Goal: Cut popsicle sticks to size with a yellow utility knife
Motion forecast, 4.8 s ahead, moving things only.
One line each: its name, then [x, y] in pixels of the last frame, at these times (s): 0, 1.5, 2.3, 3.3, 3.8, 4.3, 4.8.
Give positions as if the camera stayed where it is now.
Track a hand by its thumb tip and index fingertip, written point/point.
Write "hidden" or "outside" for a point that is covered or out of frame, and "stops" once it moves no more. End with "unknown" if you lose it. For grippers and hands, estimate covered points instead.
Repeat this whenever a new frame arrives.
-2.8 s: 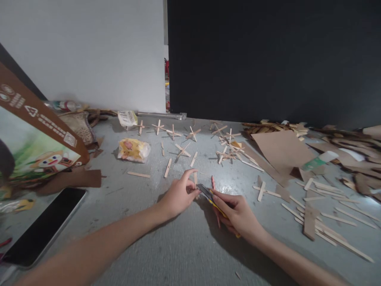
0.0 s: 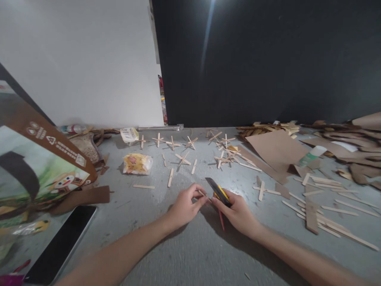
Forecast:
yellow utility knife: [221, 195] [221, 203] stops
wooden popsicle stick: [205, 197] [205, 205] stops
left hand: [209, 197]/[206, 197] [209, 217]/[209, 201] stops
right hand: [212, 197]/[215, 204] [223, 205]/[212, 203] [226, 207]/[213, 204] unknown

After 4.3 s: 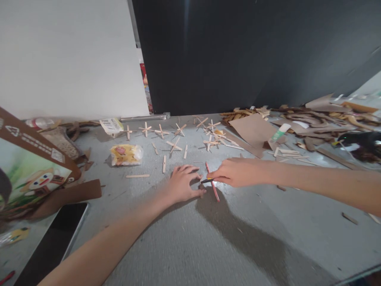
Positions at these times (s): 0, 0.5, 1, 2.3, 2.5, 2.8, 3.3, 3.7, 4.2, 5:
yellow utility knife: [210, 180] [212, 178] hidden [205, 179] [203, 180] [204, 179] [205, 179] [198, 181] stops
left hand: [206, 193]/[202, 182] [206, 194]/[202, 182] [207, 193]/[202, 181] [205, 192]/[203, 181] [207, 190]/[204, 180] [207, 191]/[202, 184] [206, 192]/[203, 182] [201, 191]/[203, 179] [191, 184]/[192, 181] [184, 185]/[201, 175]

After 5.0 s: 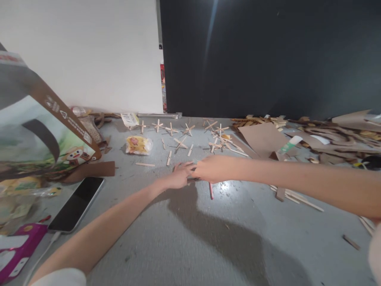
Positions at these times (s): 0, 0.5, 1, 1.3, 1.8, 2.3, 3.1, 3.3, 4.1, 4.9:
left hand: [184, 179]/[201, 172] [181, 180]/[189, 175] [187, 183]/[191, 181] [194, 184]/[199, 183] [196, 193]/[202, 178] [202, 195]/[202, 176] [201, 195]/[203, 177] [201, 195]/[202, 176] stops

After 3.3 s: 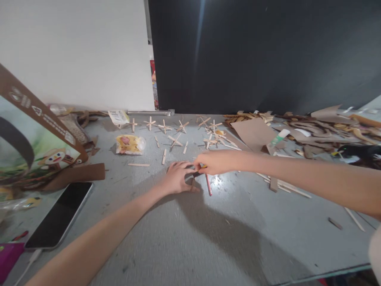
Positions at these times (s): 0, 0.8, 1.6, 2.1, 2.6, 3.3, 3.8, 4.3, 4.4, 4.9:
yellow utility knife: [198, 172] [196, 175] [199, 170] [207, 175] [204, 177] [214, 177] [208, 180] stops
wooden popsicle stick: [193, 183] [193, 182] [192, 181] [191, 180] [191, 178] [191, 172] [189, 167] stops
left hand: [198, 194]/[199, 173] [198, 194]/[197, 173] [196, 193]/[197, 172] [196, 192]/[195, 170] [195, 193]/[193, 171] [195, 189]/[193, 167] [191, 177]/[190, 164] [194, 175]/[193, 160] stops
right hand: [202, 172]/[201, 175] [205, 174]/[202, 178] [202, 173]/[200, 178] [202, 176]/[206, 177] [201, 178]/[211, 184] [207, 169]/[206, 177] [204, 180]/[195, 177] stops

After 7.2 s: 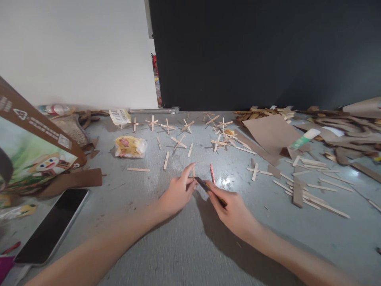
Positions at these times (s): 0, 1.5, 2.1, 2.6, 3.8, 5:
yellow utility knife: [213, 193] [214, 196] [214, 193] [216, 197] [227, 174] [209, 191]
wooden popsicle stick: [194, 175] [193, 173] [194, 175] [194, 173] [198, 182] [195, 177]
left hand: [195, 181]/[196, 165] [200, 178]/[195, 164] [195, 180]/[196, 166] [201, 179]/[195, 165] [207, 182]/[200, 186] [198, 182]/[196, 186]
right hand: [209, 193]/[200, 184] [209, 187]/[203, 191] [210, 193]/[200, 184] [210, 186]/[204, 190] [219, 175]/[218, 178] [214, 199]/[204, 185]

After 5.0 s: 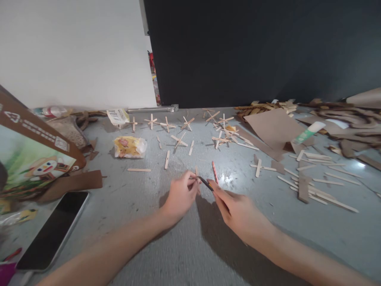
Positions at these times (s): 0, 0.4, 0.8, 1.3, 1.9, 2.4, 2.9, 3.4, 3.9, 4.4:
left hand: [200, 180]/[198, 184] [201, 177]/[197, 176] [200, 179]/[198, 178] [199, 180]/[198, 181] [202, 178]/[200, 177] [199, 171]/[199, 181] [198, 170]/[194, 187] [198, 170]/[192, 187] [198, 169]/[196, 185] [199, 168]/[195, 183]
right hand: [217, 197]/[206, 183] [214, 195]/[205, 182] [214, 195]/[205, 182] [216, 198]/[205, 182] [215, 192]/[206, 180] [212, 189]/[203, 182] [210, 188]/[201, 182] [211, 190]/[200, 185] [212, 189]/[201, 184] [211, 186]/[201, 181]

